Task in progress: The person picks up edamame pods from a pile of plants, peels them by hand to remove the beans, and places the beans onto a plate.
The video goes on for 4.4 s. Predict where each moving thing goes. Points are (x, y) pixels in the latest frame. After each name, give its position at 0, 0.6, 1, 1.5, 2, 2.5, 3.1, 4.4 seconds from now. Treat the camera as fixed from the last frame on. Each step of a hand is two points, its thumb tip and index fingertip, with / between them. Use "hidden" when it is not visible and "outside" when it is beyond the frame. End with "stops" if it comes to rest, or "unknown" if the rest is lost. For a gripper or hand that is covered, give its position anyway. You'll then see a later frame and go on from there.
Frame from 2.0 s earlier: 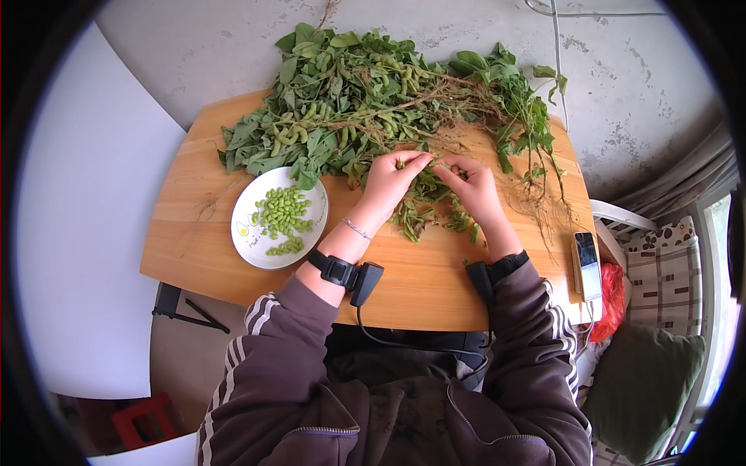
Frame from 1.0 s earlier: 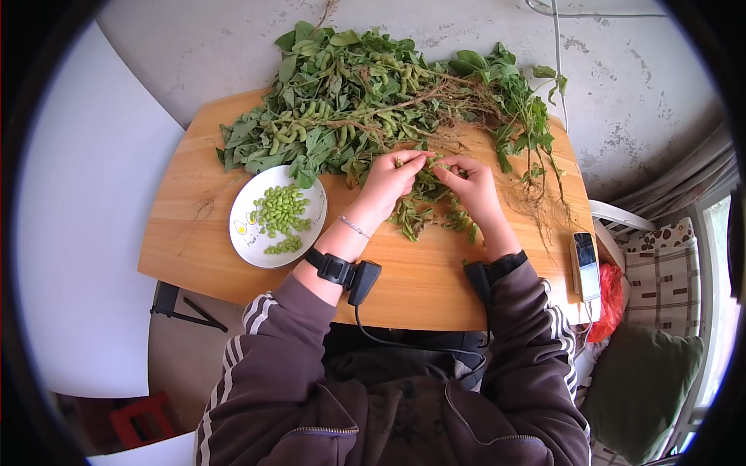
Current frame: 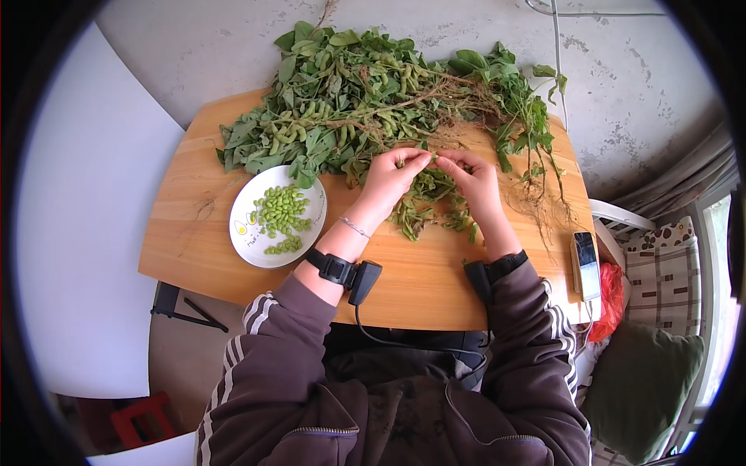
handful of edamame pods: (400, 163) (404, 163) (405, 167) (399, 162) (418, 176) (418, 175) (409, 164) (405, 166)
left hand: (426, 156)/(430, 156) (429, 162)/(427, 150) (434, 166)/(431, 158) (427, 156)/(428, 151) (448, 177)/(446, 162) (426, 144)/(438, 158) (430, 159)/(434, 158) (429, 163)/(425, 160)
right hand: (442, 159)/(441, 157) (441, 161)/(441, 162) (442, 165)/(444, 165) (451, 157)/(448, 161) (455, 147)/(443, 170) (441, 158)/(427, 164) (445, 156)/(446, 159) (441, 165)/(442, 159)

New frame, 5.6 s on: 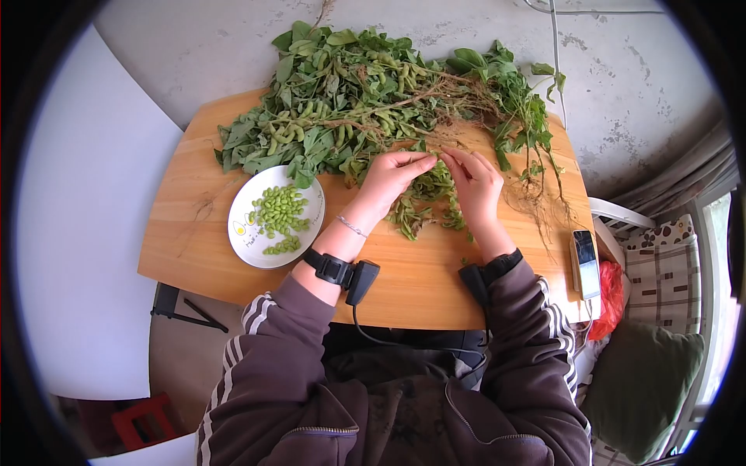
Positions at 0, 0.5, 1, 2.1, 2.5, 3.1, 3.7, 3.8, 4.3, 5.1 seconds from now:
green edamame pod: (437, 156) (419, 146) (433, 154) (405, 140) (430, 153) (430, 152) (429, 158) stops
left hand: (432, 162)/(434, 161) (416, 153)/(420, 157) (428, 160)/(425, 153) (399, 137)/(406, 135) (426, 156)/(433, 152) (428, 156)/(427, 155) (429, 162)/(423, 156) (427, 162)/(421, 157) (433, 166)/(427, 161) (433, 166)/(431, 156)
right hand: (446, 157)/(450, 150) (450, 154)/(454, 148) (441, 160)/(443, 153) (438, 161)/(440, 154) (435, 164)/(441, 151) (437, 165)/(442, 155) (434, 170)/(435, 160) (434, 167)/(435, 160) (440, 159)/(434, 168) (441, 159)/(439, 169)

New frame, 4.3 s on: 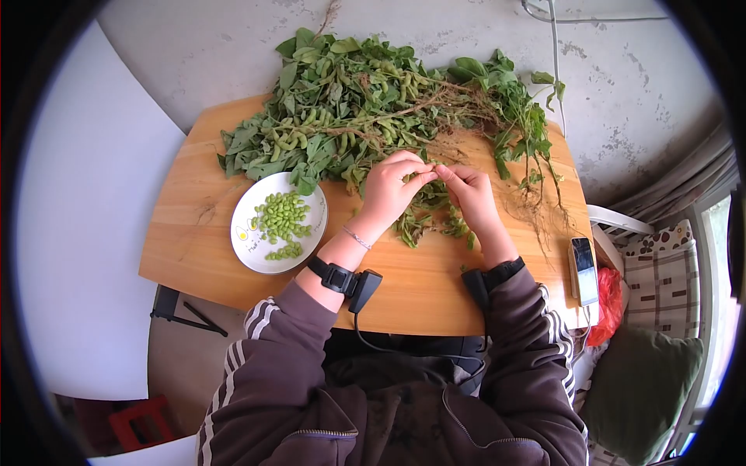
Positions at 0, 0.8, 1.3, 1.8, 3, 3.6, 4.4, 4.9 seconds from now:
left hand: (434, 175)/(428, 170) (434, 175)/(432, 165) (428, 176)/(426, 166) (428, 174)/(428, 167) (425, 163)/(428, 166) (428, 167)/(430, 165) (429, 171)/(432, 168) (423, 165)/(430, 162)
right hand: (441, 168)/(435, 177) (442, 168)/(439, 178) (438, 171)/(438, 180) (436, 171)/(437, 183) (441, 166)/(440, 167) (438, 169)/(442, 165) (449, 165)/(445, 176) (460, 157)/(455, 174)

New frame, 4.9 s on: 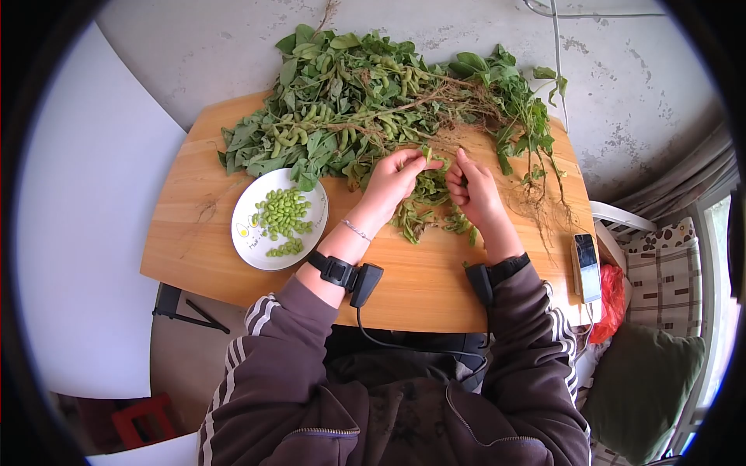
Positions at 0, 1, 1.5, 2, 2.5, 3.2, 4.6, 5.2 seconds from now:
green edamame pod: hidden hidden hidden hidden hidden (424, 176) (432, 160) (433, 165)
handful of edamame pods: (400, 168) (401, 168) (404, 171) (408, 175) (411, 179) (411, 184) (401, 166) (401, 165)
left hand: (424, 160)/(431, 157) (432, 168)/(430, 165) (428, 167)/(430, 173) (424, 165)/(427, 165) (407, 140)/(436, 161) (421, 152)/(434, 159) (426, 162)/(428, 158) (426, 166)/(425, 166)
right hand: (462, 152)/(456, 169) (441, 165)/(443, 163) (438, 167)/(438, 172) (470, 152)/(462, 161) (435, 167)/(428, 173) (421, 185)/(424, 178) (439, 166)/(442, 162) (440, 163)/(435, 169)

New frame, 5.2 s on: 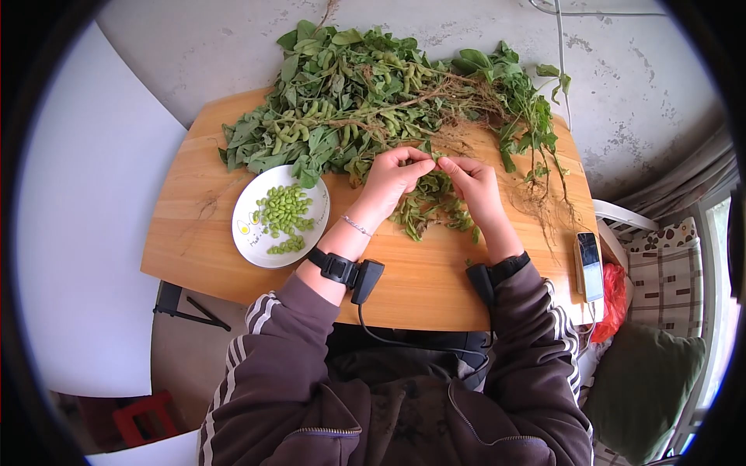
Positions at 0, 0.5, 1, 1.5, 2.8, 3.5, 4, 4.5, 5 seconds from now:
right hand: (443, 160)/(438, 166) (438, 165)/(432, 176) (434, 171)/(439, 161) (446, 164)/(439, 165) (456, 153)/(450, 155) (445, 161)/(447, 152) (467, 152)/(457, 156) (460, 148)/(445, 155) (442, 166)/(444, 164)

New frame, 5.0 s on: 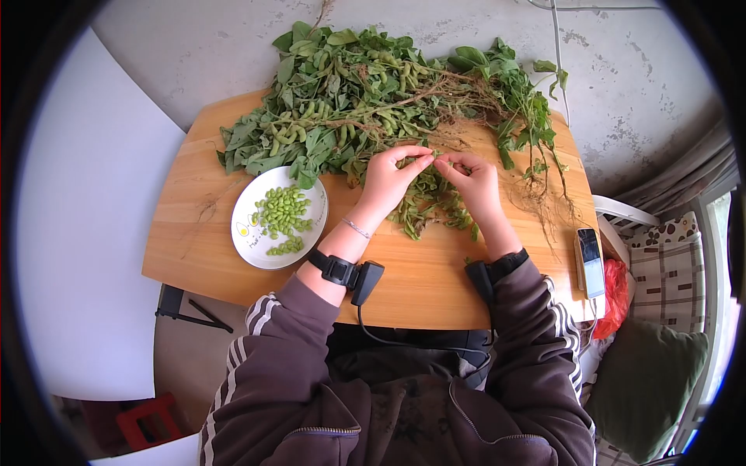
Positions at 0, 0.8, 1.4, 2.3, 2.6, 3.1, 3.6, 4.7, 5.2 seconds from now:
green edamame pod: hidden hidden hidden hidden hidden hidden (419, 180) (433, 149) (438, 159)
handful of edamame pods: (401, 163) (403, 164) (404, 165) (398, 161) (408, 170) (414, 178) (414, 179) (404, 164) (412, 174)
left hand: (432, 161)/(428, 153) (424, 153)/(429, 151) (431, 159)/(428, 156) (426, 152)/(429, 148) (439, 163)/(437, 155) (406, 137)/(438, 153) (410, 136)/(442, 160) (434, 159)/(434, 143) (433, 170)/(434, 158)
right hand: (440, 165)/(442, 162) (450, 153)/(449, 151) (442, 160)/(442, 161) (450, 153)/(447, 157) (460, 146)/(445, 163) (448, 151)/(437, 165) (430, 169)/(427, 167) (439, 158)/(437, 179) (450, 151)/(452, 173)

